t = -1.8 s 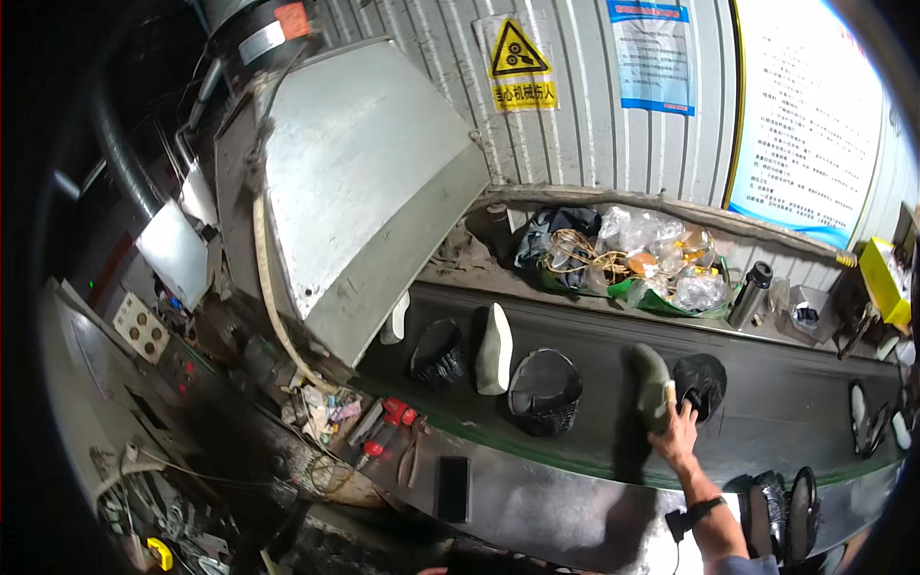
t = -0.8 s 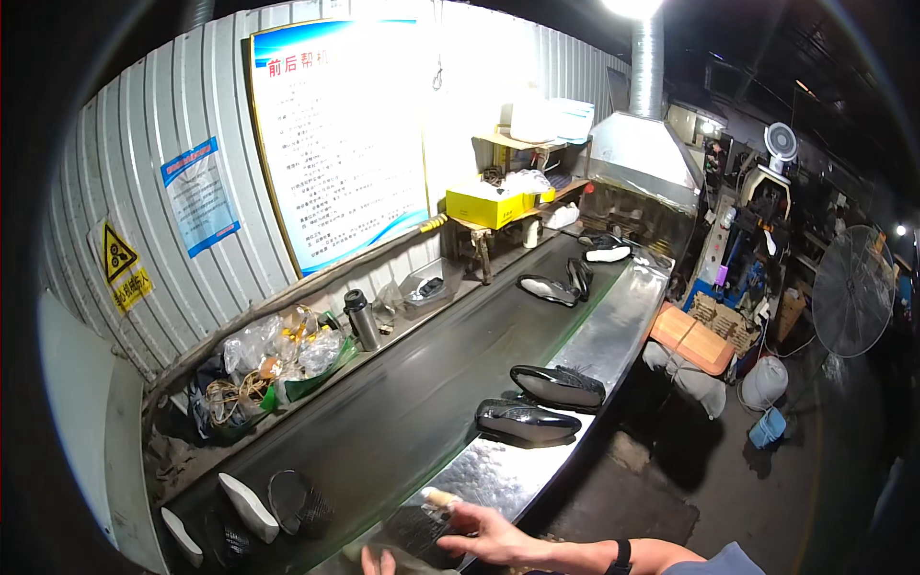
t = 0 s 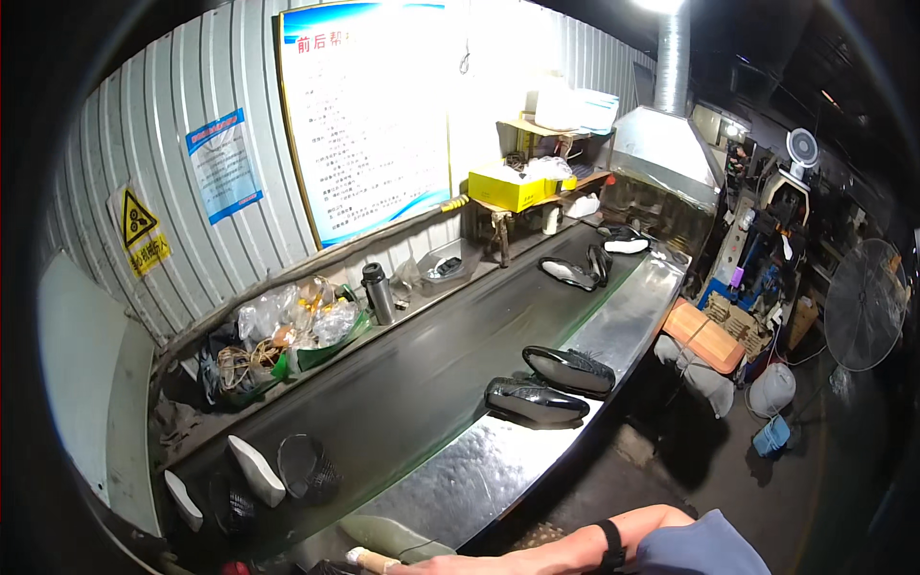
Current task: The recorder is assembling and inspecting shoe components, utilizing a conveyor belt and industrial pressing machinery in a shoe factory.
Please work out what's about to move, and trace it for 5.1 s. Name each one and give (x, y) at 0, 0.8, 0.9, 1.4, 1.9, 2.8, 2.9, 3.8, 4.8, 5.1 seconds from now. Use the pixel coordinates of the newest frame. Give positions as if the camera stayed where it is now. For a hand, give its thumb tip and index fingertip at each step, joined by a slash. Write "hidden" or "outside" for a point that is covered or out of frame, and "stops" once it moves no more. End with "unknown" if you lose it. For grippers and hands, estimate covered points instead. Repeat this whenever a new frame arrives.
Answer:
green shoe last: (398, 540) hidden hidden hidden (433, 573) (432, 574) outside hidden hidden hidden
black leather shoe upper: hidden (339, 528) (347, 536) (343, 534) (398, 550) (403, 563) (393, 572) hidden hidden hidden
left hand: outside (321, 524)/(343, 537) (339, 533)/(352, 546) (296, 544)/(335, 523) (350, 520)/(352, 522) (360, 542)/(356, 552) (348, 555)/(346, 565) unknown
right hand: outside/(363, 561) (369, 552)/(380, 497) (368, 546)/(372, 503) (421, 572)/(414, 554) outside outside/(435, 557) outside/(429, 533) unknown

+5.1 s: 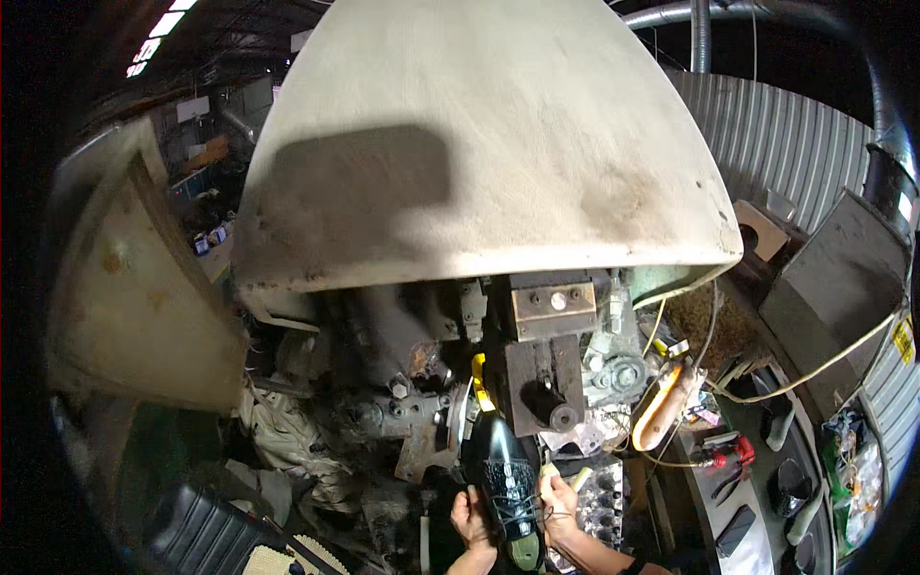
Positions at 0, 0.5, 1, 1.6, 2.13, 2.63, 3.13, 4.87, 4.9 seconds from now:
green shoe last: (805, 515) (805, 515) (805, 515) (805, 515) (805, 515) (805, 515) (805, 515) outside outside
left hand: (469, 486)/(477, 504) (472, 488)/(485, 497) (475, 505)/(496, 490) (451, 521)/(440, 506) outside outside (758, 571)/(767, 556) outside outside
right hand: (541, 474)/(541, 480) (542, 481)/(531, 474) (547, 490)/(530, 474) (569, 509)/(566, 493) (658, 533)/(649, 522) (702, 549)/(666, 552) outside unknown

